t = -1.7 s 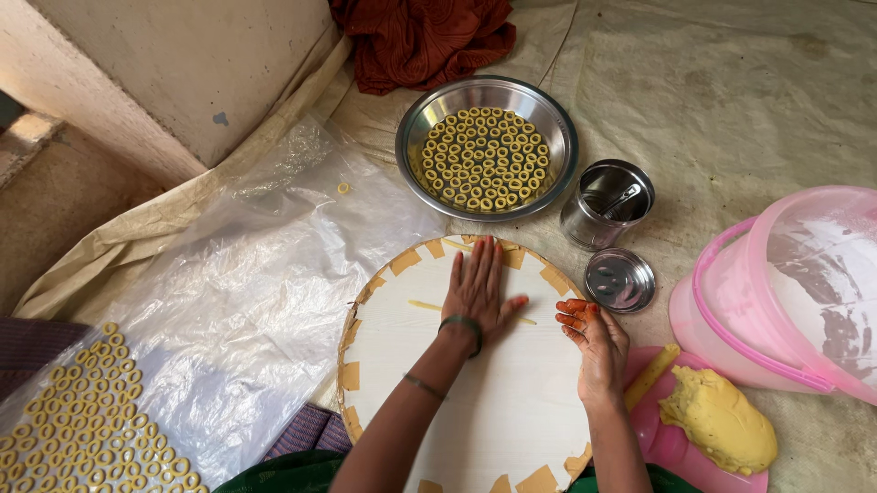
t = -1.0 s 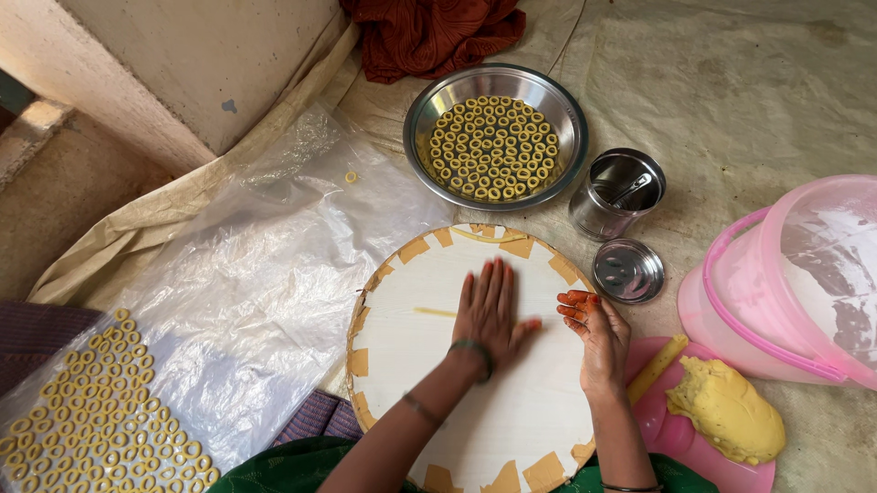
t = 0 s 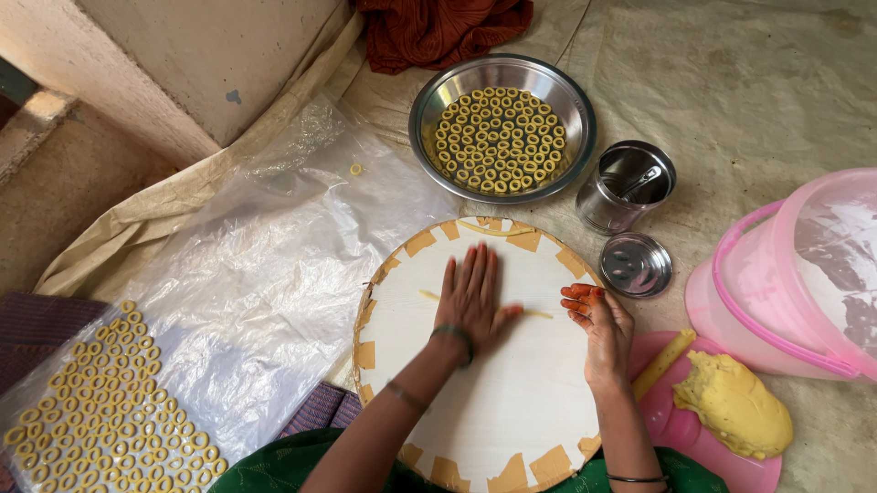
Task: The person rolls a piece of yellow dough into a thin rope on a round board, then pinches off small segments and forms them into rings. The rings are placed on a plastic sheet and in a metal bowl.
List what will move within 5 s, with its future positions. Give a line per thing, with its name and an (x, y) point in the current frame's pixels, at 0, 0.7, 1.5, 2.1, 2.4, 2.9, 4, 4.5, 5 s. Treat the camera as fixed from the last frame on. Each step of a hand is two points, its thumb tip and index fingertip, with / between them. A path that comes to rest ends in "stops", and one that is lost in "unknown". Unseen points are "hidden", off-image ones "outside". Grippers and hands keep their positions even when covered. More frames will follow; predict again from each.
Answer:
thin yellow dough rope: (485, 305) (486, 338) (481, 348) (481, 291) (480, 318) (474, 320) (476, 316) (480, 338) (482, 312)
left hand: (521, 307)/(490, 254) (490, 346)/(461, 286) (480, 374)/(463, 310) (478, 264)/(454, 216) (483, 316)/(463, 260) (536, 333)/(508, 276) (559, 326)/(528, 269) (566, 391)/(548, 321) (577, 322)/(545, 266)
right hand: (596, 292)/(575, 292) (592, 294)/(572, 293) (592, 295)/(572, 295) (593, 293)/(572, 291) (594, 292)/(573, 291) (598, 291)/(578, 289) (611, 289)/(588, 287) (618, 292)/(595, 290) (625, 292)/(603, 287)

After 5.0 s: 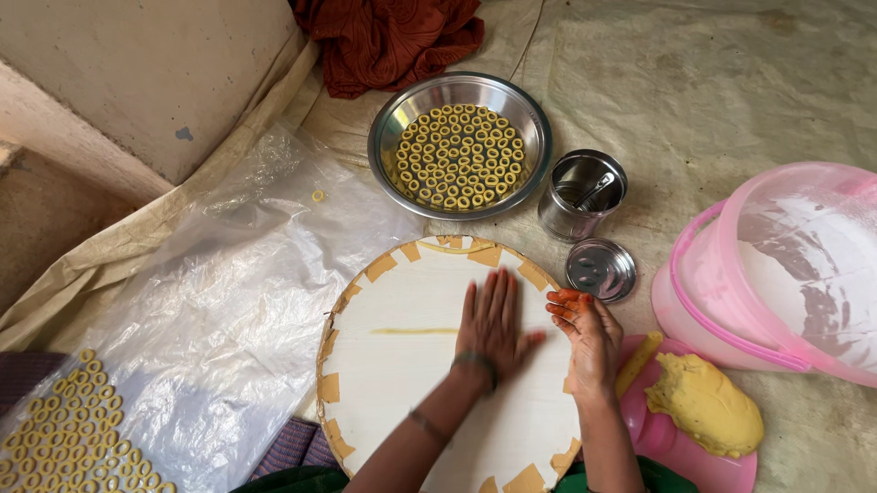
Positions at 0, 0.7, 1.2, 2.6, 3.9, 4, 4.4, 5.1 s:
thin yellow dough rope: (451, 330) (458, 379) (448, 337) (454, 364) (458, 333) (459, 328) (463, 383) (460, 345)
left hand: (544, 332)/(509, 279) (565, 452)/(530, 373) (514, 322)/(480, 268) (509, 418)/(484, 346) (548, 304)/(516, 252) (549, 297)/(518, 247) (566, 430)/(552, 364) (493, 340)/(473, 284)

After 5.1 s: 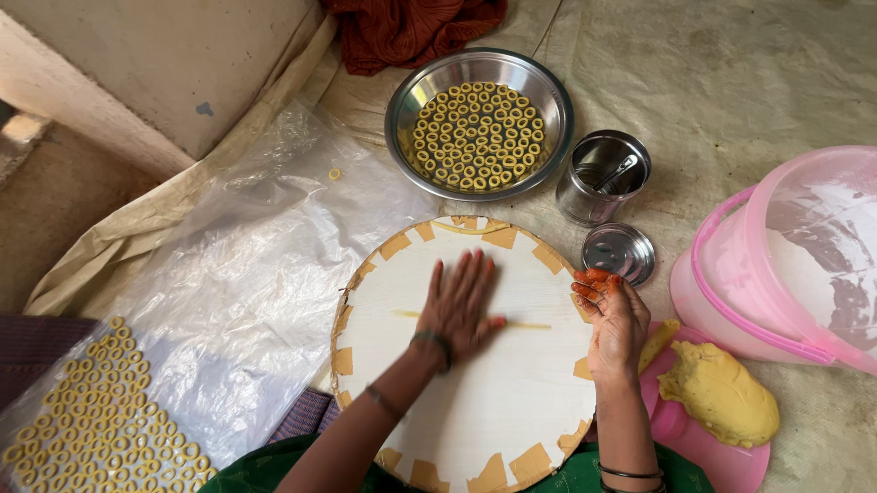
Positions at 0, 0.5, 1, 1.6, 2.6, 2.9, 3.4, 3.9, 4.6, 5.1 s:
thin yellow dough rope: (473, 320) (480, 328) (479, 334) (480, 291) (477, 301) (476, 340) (472, 304) (476, 349) (476, 304) (478, 305)
left hand: (507, 316)/(488, 260) (519, 334)/(499, 277) (471, 344)/(452, 286) (475, 263)/(447, 214) (538, 270)/(507, 220) (544, 362)/(525, 300) (563, 285)/(532, 232) (572, 406)/(559, 338) (542, 292)/(521, 242) (401, 316)/(400, 288)
right hand: (615, 279)/(595, 274) (605, 277)/(586, 276) (599, 277)/(577, 277) (597, 277)/(575, 277) (608, 278)/(588, 275) (611, 279)/(590, 277) (616, 279)/(596, 273) (618, 279)/(600, 274) (621, 278)/(603, 271) (569, 276)/(551, 276)

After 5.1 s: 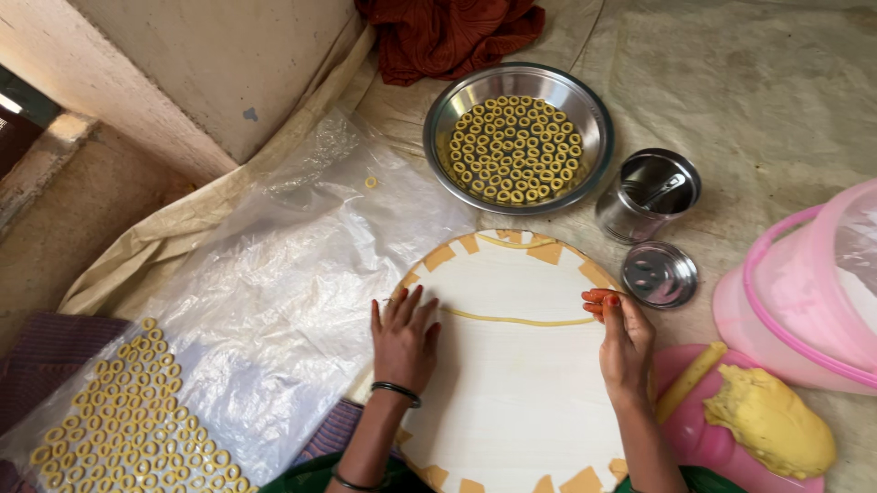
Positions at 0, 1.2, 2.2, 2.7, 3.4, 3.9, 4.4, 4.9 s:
thin yellow dough rope: (515, 320) (533, 324) (536, 324) (531, 334) (535, 338) (545, 330) stops
small yellow dough ring: hidden hidden hidden hidden hidden (480, 310) (471, 307) (445, 297)
left hand: (435, 327)/(435, 299) (480, 324)/(491, 327) (481, 326)/(494, 320) (494, 334)/(504, 323) (495, 338)/(498, 326) (475, 320)/(484, 319) (467, 319)/(472, 318) (447, 311)/(445, 300)
right hand: (612, 296)/(592, 295) (505, 335)/(508, 322) (506, 333)/(507, 321) (502, 345)/(500, 342) (509, 348)/(504, 345) (522, 333)/(514, 327) stops

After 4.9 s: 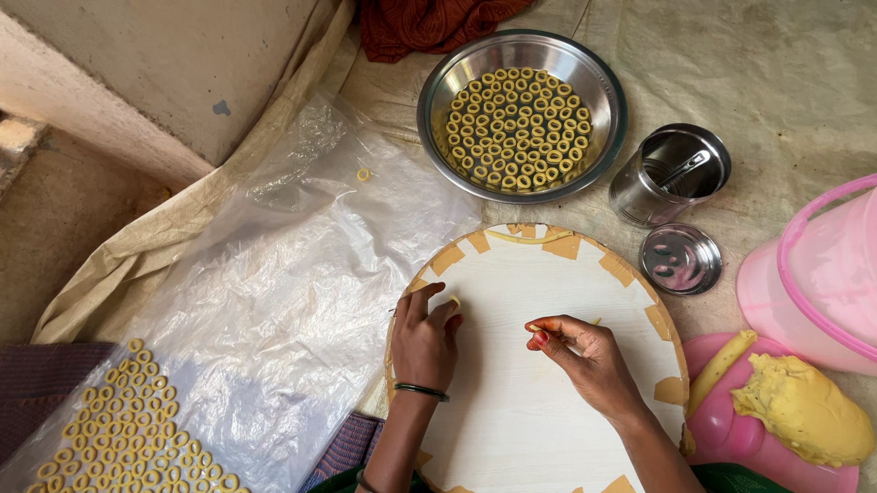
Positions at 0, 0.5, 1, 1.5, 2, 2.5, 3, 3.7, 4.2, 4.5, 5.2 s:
thin yellow dough rope: (563, 330) (558, 337) (560, 337) (558, 335) (555, 338) (554, 337) (568, 345) (573, 343) (565, 340) (573, 392) (573, 392)
small yellow dough ring: (454, 303) (469, 291) stops
small yellow dough ring: hidden hidden hidden hidden hidden hidden hidden (508, 323) (517, 333) (528, 341) (530, 342)
left hand: (456, 317)/(454, 305) (494, 331)/(496, 310) (515, 348)/(515, 336) (515, 352)/(528, 358) (516, 344)/(532, 342) (526, 347)/(537, 335) (533, 360)/(541, 343) (502, 325)/(514, 324) (506, 325)/(523, 326) (519, 334)/(531, 341) (520, 344)/(532, 348)
right hand: (540, 337)/(529, 328) (536, 344)/(523, 321) (530, 359)/(533, 334) (547, 347)/(542, 328) (539, 349)/(531, 338) (528, 362)/(527, 364) (539, 372)/(541, 375) (554, 355)/(546, 351) (548, 345)/(540, 335) (535, 350)/(535, 346) (543, 346)/(536, 341)

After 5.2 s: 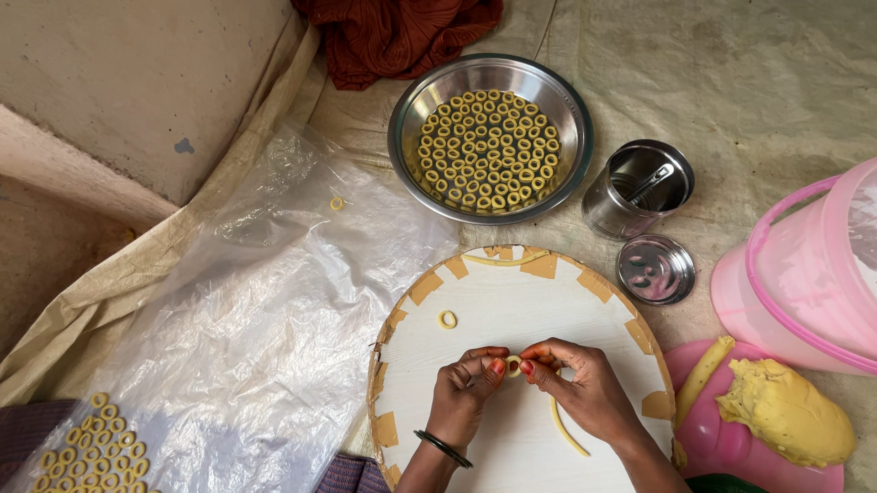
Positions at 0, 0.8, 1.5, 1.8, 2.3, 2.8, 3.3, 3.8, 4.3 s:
thin yellow dough rope: (562, 427) (562, 427) (562, 427) (562, 427) (562, 427) (557, 422) (545, 362) (542, 352) (511, 364)
small yellow dough ring: (513, 366) (487, 354) (469, 340) (418, 328) (435, 349) stops
left hand: (503, 368)/(515, 371) (481, 351)/(494, 352) (468, 350)/(471, 344) (427, 339)/(422, 334) (435, 368)/(431, 336) (447, 348)/(448, 328) (531, 386)/(534, 363) (527, 387)/(533, 382) (511, 374)/(509, 370)
right hand: (526, 368)/(519, 363) (533, 361)/(523, 359) (537, 358)/(526, 355) (542, 352)/(531, 351) (559, 352)/(552, 341) (559, 389)/(551, 382) (561, 367)/(556, 357) (577, 341)/(568, 326) (520, 373)/(514, 353)

